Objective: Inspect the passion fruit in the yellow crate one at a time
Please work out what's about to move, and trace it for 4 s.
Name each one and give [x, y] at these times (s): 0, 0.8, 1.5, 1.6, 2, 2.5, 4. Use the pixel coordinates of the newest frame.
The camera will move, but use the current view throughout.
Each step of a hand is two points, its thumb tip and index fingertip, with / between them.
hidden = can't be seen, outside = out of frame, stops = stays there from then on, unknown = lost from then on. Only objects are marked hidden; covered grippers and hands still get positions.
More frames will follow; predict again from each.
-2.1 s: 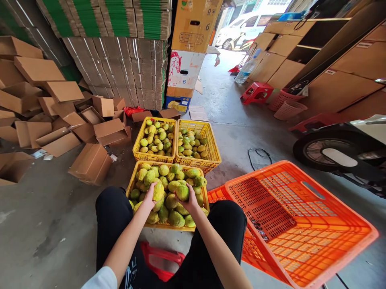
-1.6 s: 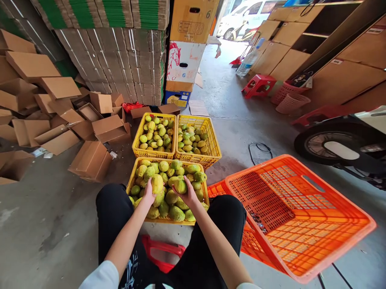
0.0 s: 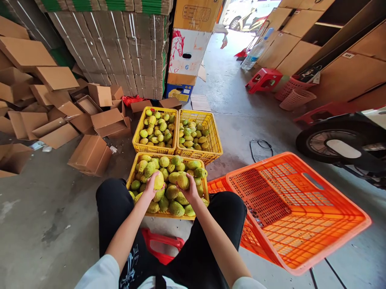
yellow passion fruit: [158, 181] [157, 181] [155, 177] [151, 145] hidden hidden hidden
green passion fruit: [183, 181] [196, 148] hidden hidden hidden hidden hidden
left hand: [159, 171]/[160, 174] [160, 172]/[158, 176] [155, 169]/[159, 170] [146, 146]/[151, 144] [147, 144]/[148, 143] [154, 192]/[151, 189] [162, 201]/[159, 184]
right hand: [183, 171]/[184, 175] [200, 146]/[197, 146] [200, 169]/[201, 165] [201, 169]/[203, 167] [196, 170]/[198, 169] [188, 175]/[188, 175] [184, 208]/[177, 192]

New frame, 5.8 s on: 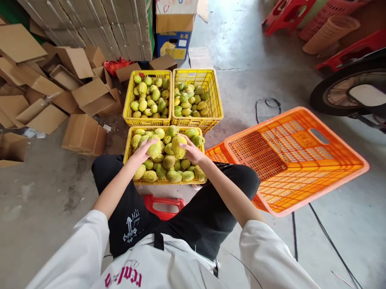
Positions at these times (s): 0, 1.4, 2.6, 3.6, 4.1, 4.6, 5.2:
yellow-green passion fruit: [154, 148] [151, 153] [150, 153] [149, 154] [151, 153] stops
oblong yellow-green passion fruit: [179, 146] [184, 153] stops
left hand: [159, 137]/[156, 137] [149, 140]/[154, 142] [147, 141]/[154, 140] [146, 142]/[151, 142] [150, 142]/[151, 142] [147, 144]/[155, 140] [153, 143]/[153, 143]
right hand: [176, 145]/[177, 137] [184, 139]/[184, 144] [181, 139]/[182, 144] [185, 143]/[180, 143] [182, 140]/[183, 141] [184, 141]/[182, 142] [183, 136]/[180, 141]

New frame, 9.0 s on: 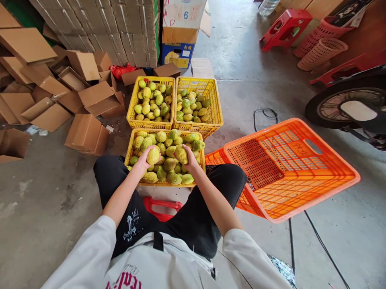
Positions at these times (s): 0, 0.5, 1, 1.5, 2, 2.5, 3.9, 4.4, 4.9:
left hand: [156, 143]/[155, 145] [148, 144]/[153, 143] [147, 142]/[149, 143] [147, 144]/[149, 144] [150, 144]/[152, 146] [152, 146]/[153, 148] [150, 144]/[156, 147] [155, 145]/[153, 147] [151, 144]/[155, 146]
right hand: [181, 144]/[182, 145] [185, 141]/[180, 144] [181, 143]/[180, 146] [178, 144]/[181, 146] [179, 143]/[180, 146] [179, 147]/[177, 147] stops

